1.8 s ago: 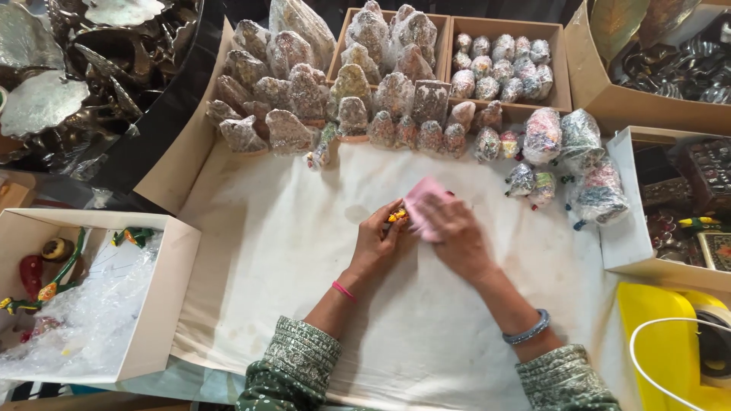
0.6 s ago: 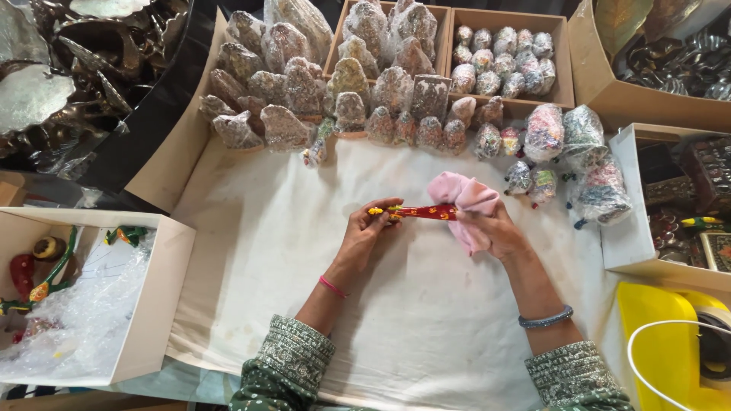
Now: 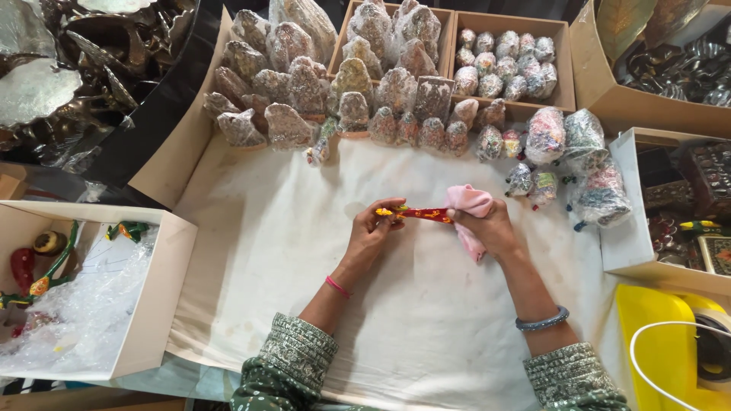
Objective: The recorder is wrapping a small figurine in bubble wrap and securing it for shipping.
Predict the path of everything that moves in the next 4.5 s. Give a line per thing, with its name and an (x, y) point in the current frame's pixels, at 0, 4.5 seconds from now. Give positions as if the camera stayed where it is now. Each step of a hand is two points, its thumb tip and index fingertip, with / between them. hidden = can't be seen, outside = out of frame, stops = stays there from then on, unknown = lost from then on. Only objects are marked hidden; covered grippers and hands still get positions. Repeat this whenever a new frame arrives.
red and yellow bird figurine: (425, 213) (431, 199)
pink cloth: (469, 213) (503, 273)
left hand: (393, 214)/(404, 201) (410, 205)/(406, 184)
right hand: (452, 212)/(456, 213) (596, 386)/(609, 358)

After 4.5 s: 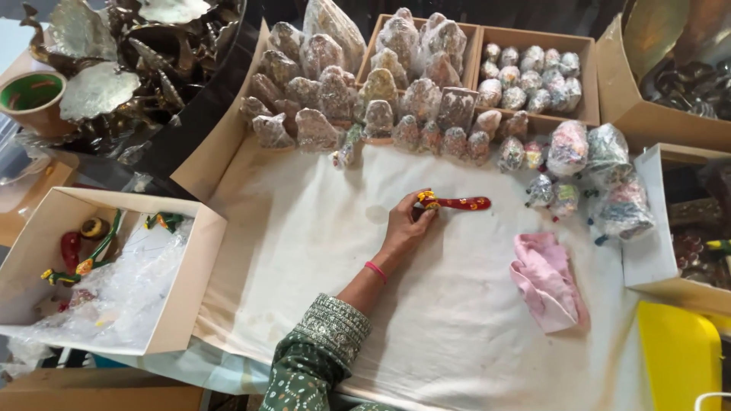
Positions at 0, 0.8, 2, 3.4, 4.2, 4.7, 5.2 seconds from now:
sheet of bubble wrap: (128, 280) (128, 280) (307, 215) (387, 248) (397, 250) (385, 224) (388, 224)
left hand: (433, 210)/(430, 190) (390, 243)/(388, 223) (263, 213)/(274, 219) (360, 225)/(362, 231) (370, 236)/(374, 228) (370, 232)/(383, 227) (385, 222)/(385, 217)
right hand: (615, 405)/(630, 377) (445, 198)/(462, 172) (431, 213)/(451, 184) (447, 236)/(452, 237) outside outside unknown

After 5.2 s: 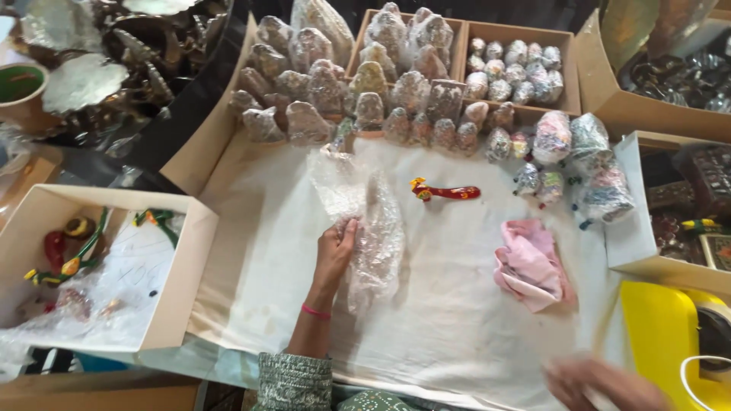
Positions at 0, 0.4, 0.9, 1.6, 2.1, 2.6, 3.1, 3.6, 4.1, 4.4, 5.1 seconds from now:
sheet of bubble wrap: (363, 226) (358, 222) (382, 241) (369, 226) (385, 222) (386, 230) (384, 240) (390, 243) (376, 242) (376, 235) (420, 175)
left hand: (360, 225)/(360, 219) (338, 221)/(352, 219) (340, 227)/(347, 234) (332, 212)/(344, 208) (386, 238)/(385, 238) (372, 222)/(374, 212) (373, 230)/(383, 224) (389, 243)/(391, 230) (356, 217)/(350, 234) (367, 225)/(358, 217) (339, 193)/(332, 186)

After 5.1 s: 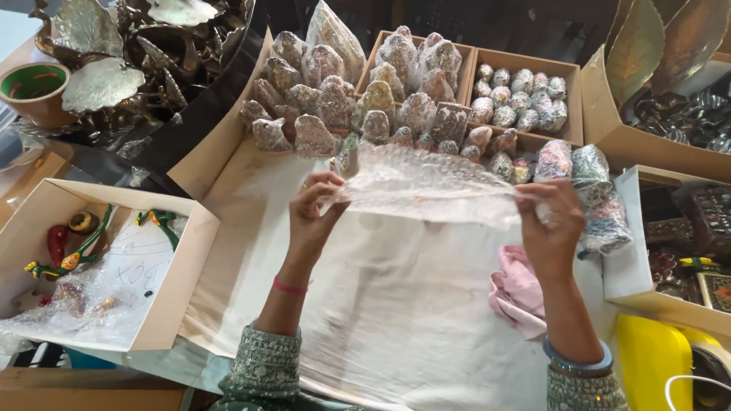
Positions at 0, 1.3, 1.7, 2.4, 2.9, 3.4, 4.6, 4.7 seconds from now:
red and yellow bird figurine: (442, 213) (442, 213) (442, 213) (442, 213) (442, 213) (434, 216) (457, 217) (458, 221)
sheet of bubble wrap: (425, 188) (419, 205) (426, 206) (418, 204) (433, 199) (438, 213) (429, 212) (446, 211)
left hand: (346, 201)/(339, 194) (377, 213)/(353, 174) (373, 211)/(349, 169) (366, 212)/(343, 173) (420, 207)/(424, 169) (424, 227)/(423, 206) (386, 191)/(399, 174) (388, 196)/(396, 176)
right hand: (517, 198)/(520, 192) (476, 213)/(483, 194) (501, 187)/(504, 178) (432, 219)/(436, 190) (428, 228)/(434, 195) (435, 235)/(448, 193) (460, 222)/(451, 219) (464, 220)/(451, 221)

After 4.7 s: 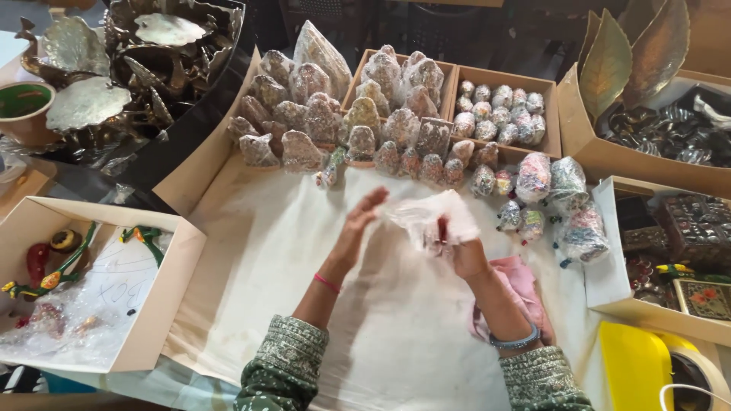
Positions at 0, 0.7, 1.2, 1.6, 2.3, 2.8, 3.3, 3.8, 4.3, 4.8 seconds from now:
red and yellow bird figurine: (442, 228) (415, 227) (404, 227) (399, 229) (418, 233) (415, 230) (408, 229) (405, 226) (407, 225) (418, 232)
sheet of bubble wrap: (431, 219) (411, 212) (408, 209) (402, 233) (416, 240) (415, 236) (410, 235) (406, 233) (406, 234) (421, 237)
left hand: (373, 205)/(381, 185) (411, 233)/(420, 234) (406, 227)/(410, 213) (408, 235)/(412, 221) (419, 253)/(429, 232) (416, 242)/(422, 231) (407, 235)/(414, 226) (405, 232)/(410, 223) (403, 231)/(411, 221) (413, 245)/(426, 232)
right hand: (448, 228)/(436, 229) (424, 233)/(409, 234) (388, 237)/(426, 185) (411, 226)/(418, 185) (429, 229)/(420, 199) (429, 230)/(437, 223) (424, 239)/(426, 225) (418, 245)/(417, 233) (426, 245)/(424, 235) (439, 242)/(440, 228)

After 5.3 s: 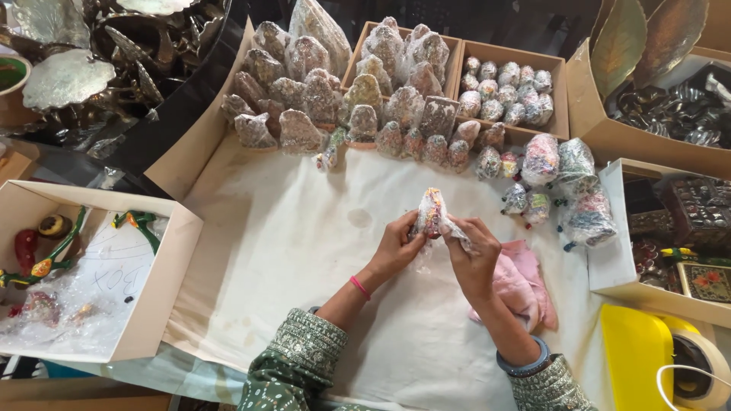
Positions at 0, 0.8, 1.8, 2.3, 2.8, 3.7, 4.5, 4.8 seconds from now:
red and yellow bird figurine: (432, 219) (421, 216) (419, 219) (426, 219) (421, 222) (406, 210) (384, 186) (386, 187)
sheet of bubble wrap: (433, 224) (420, 222) (418, 226) (425, 225) (419, 228) (404, 218) (392, 200) (396, 199)
left hand: (425, 233)/(431, 213) (421, 230)/(430, 216) (415, 227)/(426, 215) (421, 231)/(435, 216) (422, 232)/(431, 221) (409, 214)/(414, 206) (395, 196)/(392, 179) (396, 197)/(390, 174)
right hand: (444, 228)/(448, 215) (426, 251)/(427, 221) (444, 235)/(445, 224) (427, 234)/(436, 223) (431, 237)/(436, 222) (428, 237)/(424, 226) (428, 238)/(442, 224) (431, 241)/(433, 231)

